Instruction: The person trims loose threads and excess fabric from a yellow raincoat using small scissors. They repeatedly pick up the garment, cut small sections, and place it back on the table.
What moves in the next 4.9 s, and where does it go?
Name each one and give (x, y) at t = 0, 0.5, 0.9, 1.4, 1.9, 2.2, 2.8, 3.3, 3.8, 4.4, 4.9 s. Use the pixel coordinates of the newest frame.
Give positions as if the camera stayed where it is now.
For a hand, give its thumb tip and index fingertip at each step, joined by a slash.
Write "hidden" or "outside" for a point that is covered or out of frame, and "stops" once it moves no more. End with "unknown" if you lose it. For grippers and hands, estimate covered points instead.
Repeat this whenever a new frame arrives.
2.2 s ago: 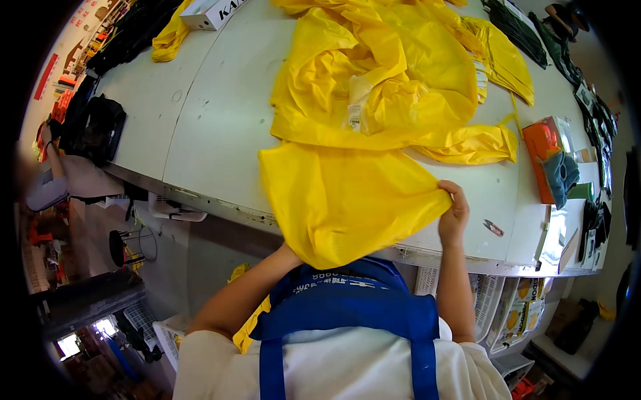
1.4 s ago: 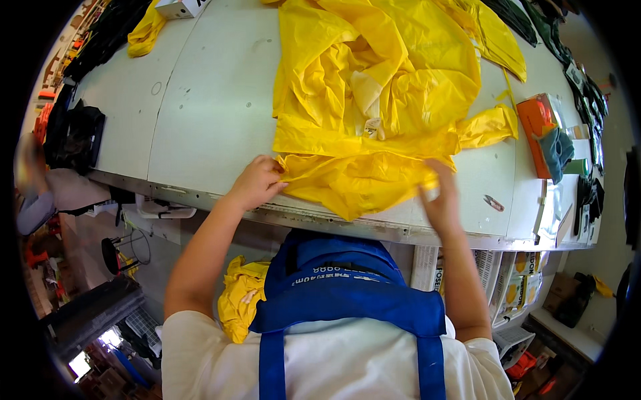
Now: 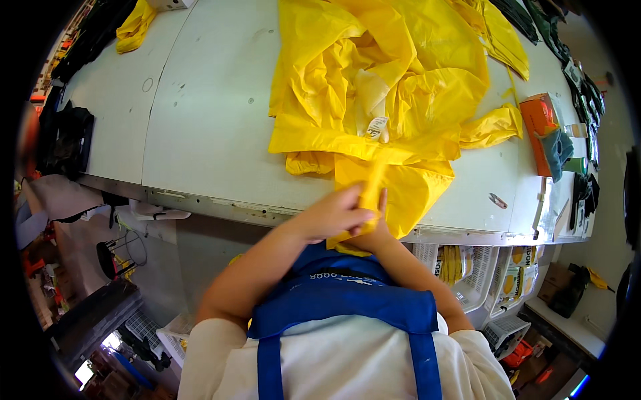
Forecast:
yellow raincoat: (379, 90) (382, 93) (381, 87) (384, 82) (386, 86) (387, 87) (382, 88) (384, 75) (382, 61) stops
left hand: (372, 218)/(377, 198) (363, 219)/(382, 188) (344, 162)/(357, 133) (341, 105)/(344, 98) (358, 201)/(358, 170) (370, 191)/(374, 175) (367, 210)/(382, 189) (368, 210)/(370, 198) (373, 185)/(366, 182) (369, 164)/(364, 151) (367, 151)/(361, 144)
right hand: (341, 233)/(345, 193) (430, 193)/(431, 180) (370, 211)/(368, 184) (378, 206)/(364, 183) (365, 210)/(361, 186) (370, 218)/(367, 192) (398, 206)/(401, 201) (392, 208)/(397, 196) (379, 192)/(381, 184) (385, 153)/(387, 147) (390, 163)/(392, 150)

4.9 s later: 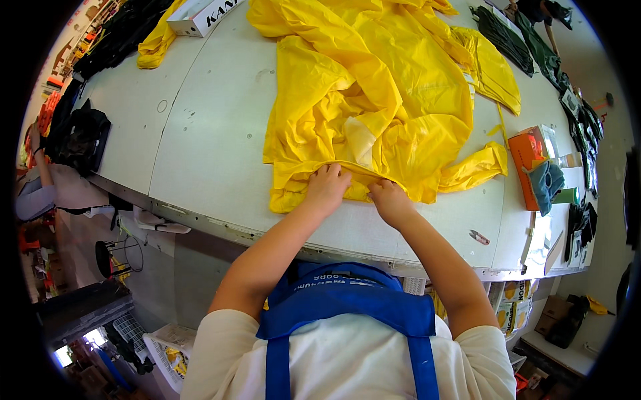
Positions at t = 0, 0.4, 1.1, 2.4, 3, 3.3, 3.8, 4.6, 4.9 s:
yellow raincoat: (371, 105) (372, 106) (372, 111) (378, 120) stops
left hand: (350, 188)/(345, 182) (354, 197)/(351, 183) (344, 195)/(345, 190) (397, 211)/(399, 203) (397, 219)/(395, 211) (397, 220)/(397, 212) (402, 221)/(401, 214) (394, 209)/(389, 208) (391, 214)/(389, 212)
right hand: (372, 200)/(374, 188) (380, 207)/(385, 190) (381, 207)/(385, 195) (413, 214)/(415, 205) (410, 218)/(413, 217) (410, 219)/(413, 218) (407, 220)/(408, 217) (406, 221)/(412, 219) (399, 218)/(403, 216)

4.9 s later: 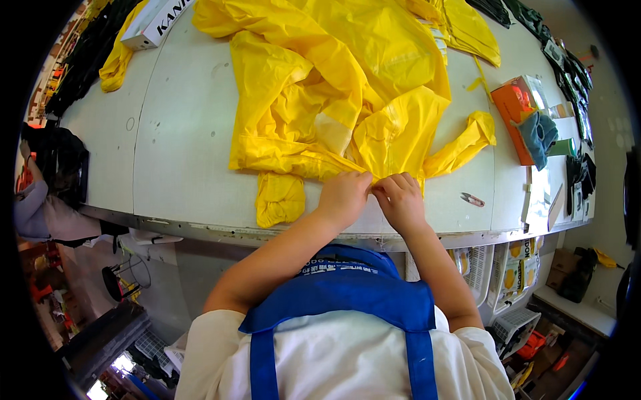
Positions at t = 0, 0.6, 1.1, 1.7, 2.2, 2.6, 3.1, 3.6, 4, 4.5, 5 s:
yellow raincoat: (340, 92) (340, 90) (341, 90) (339, 89) (339, 85) (323, 93) (322, 98) (305, 99) stops
small thread scissors: (473, 200) (473, 200) (473, 200) (473, 200) (473, 200) (465, 208) (364, 217) (329, 208) (314, 220) (320, 218) (341, 207)
left hand: (368, 188)/(365, 187) (344, 174)/(338, 172) (343, 173)/(338, 171) (283, 148)/(272, 134) (312, 179)/(304, 172) (294, 206)/(288, 197) (303, 226)/(299, 204) (294, 229)/(290, 207) (300, 230)/(296, 208) (291, 229)/(284, 203) (299, 235)/(289, 205)
right hand: (377, 192)/(381, 189) (379, 186)/(382, 184) (360, 182)/(363, 182) (384, 167)/(387, 165) (396, 150)/(399, 149) (472, 216)/(476, 202) (357, 212)/(349, 191) (329, 216)/(329, 183) (330, 222)/(328, 205) (331, 222)/(332, 205) (327, 227)/(329, 183)

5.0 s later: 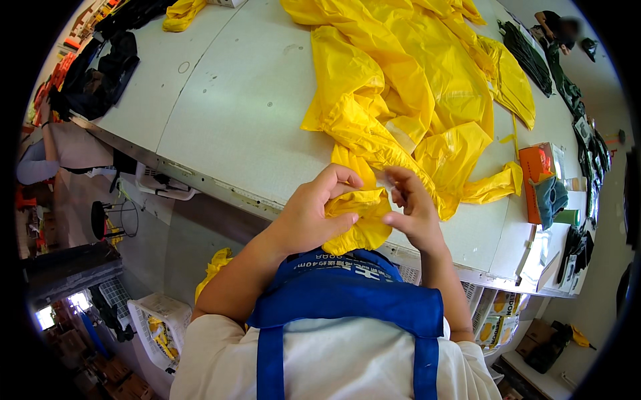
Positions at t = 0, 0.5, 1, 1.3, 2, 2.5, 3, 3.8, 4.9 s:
yellow raincoat: (401, 98) (400, 97) (398, 99) (396, 97) (392, 95) (394, 93) (395, 92) (383, 89) (414, 99)
small thread scissors: (401, 197) (415, 186) (425, 158) (411, 150) (385, 184) (382, 177) (394, 159) (357, 153) (515, 196)
left hand: (355, 212)/(355, 182) (335, 199)/(328, 192) (323, 163)/(318, 149) (328, 165)/(316, 161) (332, 162)/(339, 158) (337, 160)/(343, 159) (341, 180)/(341, 167) (233, 149)/(260, 119) (403, 210)/(426, 192)
right hand: (379, 213)/(388, 176) (391, 190)/(402, 174) (388, 177)/(402, 169) (379, 186)/(387, 167) (384, 194)/(399, 171) (381, 188)/(398, 171) (380, 173)/(398, 161) (349, 160)/(355, 153) (511, 191)/(508, 186)

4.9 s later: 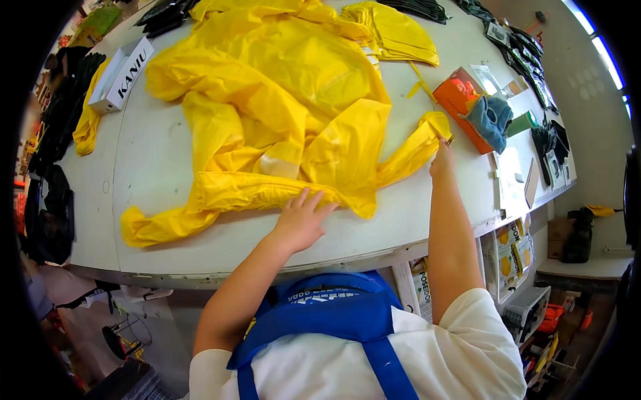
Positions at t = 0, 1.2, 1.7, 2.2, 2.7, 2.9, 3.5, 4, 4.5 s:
yellow raincoat: (285, 115) (356, 120) (336, 133) (335, 135) stops
small thread scissors: (446, 142) (446, 197) (451, 205) (437, 248) (433, 254) (426, 262) (439, 215) (432, 221) (433, 222)
left hand: (321, 227)/(334, 200) (386, 208)/(386, 186) (400, 219)/(405, 221) (403, 223)/(396, 215) (405, 227)/(402, 222) (404, 231)/(402, 226) (403, 231)/(396, 223) stops
right hand: (441, 139)/(436, 135) (436, 211)/(426, 189) (431, 216)/(425, 224) (422, 230)/(426, 221) (424, 236)/(428, 226) (421, 244)/(426, 235) (440, 227)/(446, 206) (440, 227)/(441, 211) (440, 229)/(444, 212)

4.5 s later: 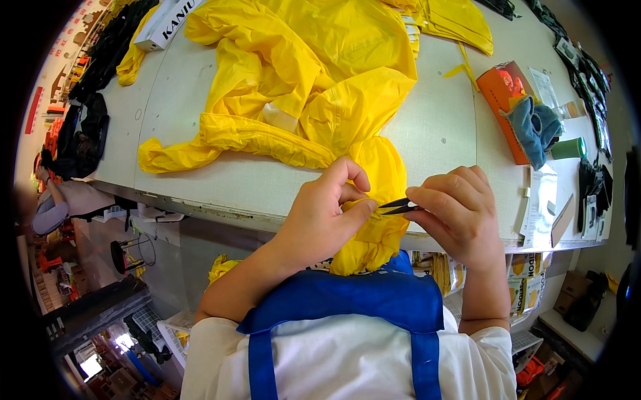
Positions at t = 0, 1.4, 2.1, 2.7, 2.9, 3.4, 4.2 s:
yellow raincoat: (311, 85) (311, 84) (310, 85) (311, 85) (310, 86) (313, 86) (291, 68)
small thread scissors: (403, 206) (394, 215) (427, 213) (432, 199) (425, 217) (421, 215) (464, 154)
left hand: (370, 206)/(361, 189) (366, 203)/(357, 193) (370, 206)/(359, 198) (381, 221)/(390, 209) (376, 213)/(385, 203) (374, 211)/(374, 200) (363, 196)/(364, 163)
right hand: (412, 218)/(417, 197) (399, 223)/(408, 210) (398, 219)/(404, 213) (414, 207)/(418, 188) (417, 231)/(431, 205) (412, 227)/(425, 211) (399, 179)/(406, 146)

